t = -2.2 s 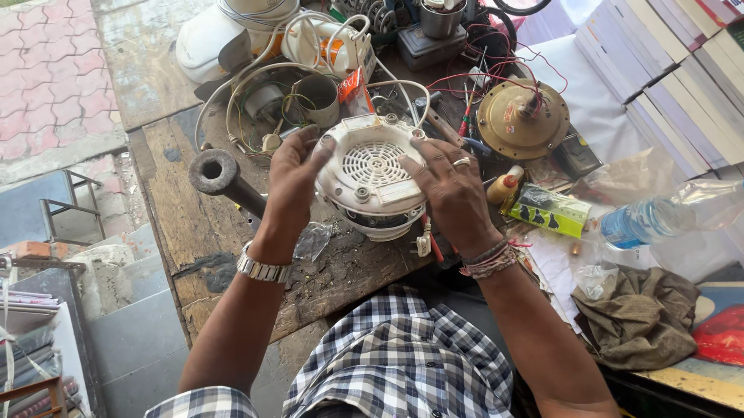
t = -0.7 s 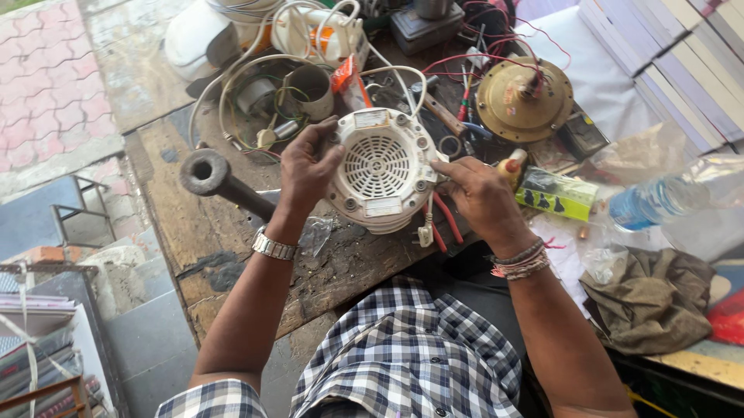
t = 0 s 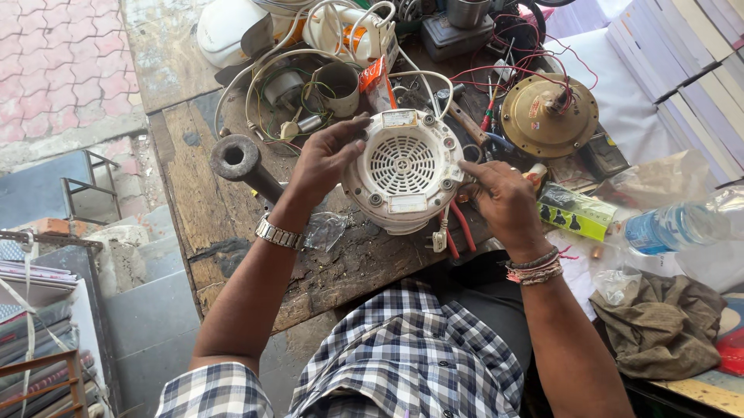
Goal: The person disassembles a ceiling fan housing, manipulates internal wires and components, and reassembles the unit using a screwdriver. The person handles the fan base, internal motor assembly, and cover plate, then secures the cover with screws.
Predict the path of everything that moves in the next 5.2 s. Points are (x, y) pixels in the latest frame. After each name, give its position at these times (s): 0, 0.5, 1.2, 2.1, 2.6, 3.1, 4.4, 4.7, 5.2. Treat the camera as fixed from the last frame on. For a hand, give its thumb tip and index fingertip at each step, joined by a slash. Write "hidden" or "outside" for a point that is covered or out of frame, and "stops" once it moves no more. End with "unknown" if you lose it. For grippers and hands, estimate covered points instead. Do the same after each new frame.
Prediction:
left hand: (363, 144)/(368, 119) (359, 152)/(363, 117) (358, 151)/(359, 116) (355, 153)/(358, 123) (359, 154)/(357, 123) (360, 158)/(354, 126) (372, 181)/(341, 148) (372, 187)/(351, 145) (380, 181)/(344, 144)
right hand: (467, 186)/(463, 161) (469, 186)/(465, 160) (466, 189)/(461, 163) (466, 196)/(461, 170) (470, 191)/(463, 167) (468, 192)/(462, 168) (448, 179)/(456, 153) (436, 218)/(455, 163) (449, 202)/(465, 169)

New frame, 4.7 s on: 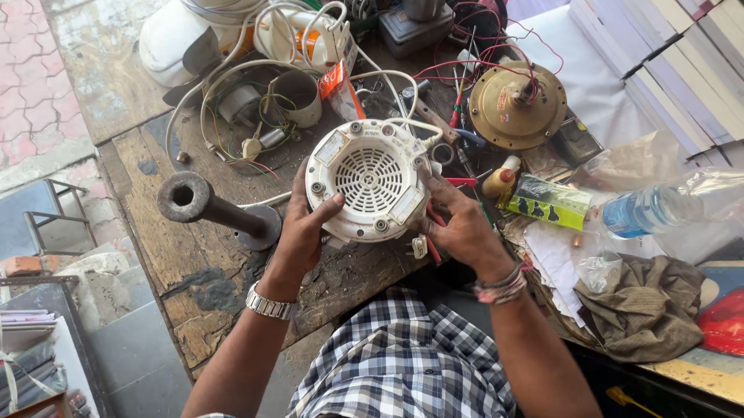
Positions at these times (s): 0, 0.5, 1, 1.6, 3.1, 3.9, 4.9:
white round vented motor housing: (369, 181) (368, 168) (366, 173) (361, 176) (360, 166) (352, 170) (358, 166)
orange-handled screwdriver: hidden hidden (433, 189) (425, 185) (435, 199) (366, 183) (350, 198)
left hand: (340, 200)/(316, 156) (347, 192)/(307, 157) (360, 229)/(354, 194) (394, 226)/(383, 199) (387, 226)/(378, 194) (376, 220)/(379, 213) (375, 224)/(368, 222)
right hand: (410, 223)/(423, 165) (422, 206)/(434, 170) (448, 243)/(452, 229) (428, 189)/(432, 175) (418, 201)/(462, 143) (365, 223)/(369, 186) (359, 224)/(355, 211)

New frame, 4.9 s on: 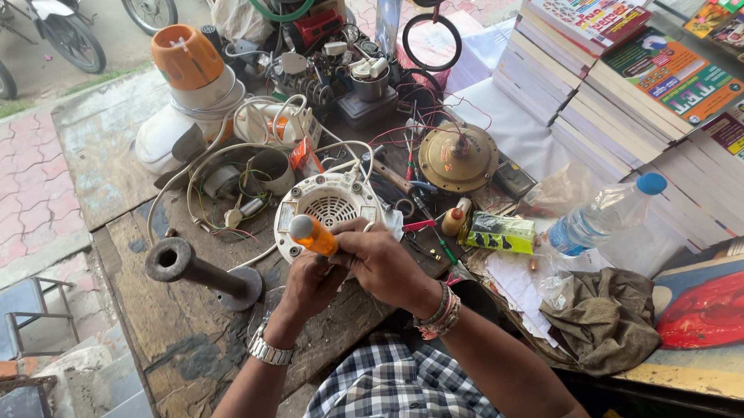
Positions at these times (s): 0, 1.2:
orange-handled screwdriver: (317, 238) (329, 226)
left hand: (350, 266)/(342, 265) (351, 263)/(352, 243)
right hand: (329, 262)/(324, 250) (335, 259)/(345, 240)

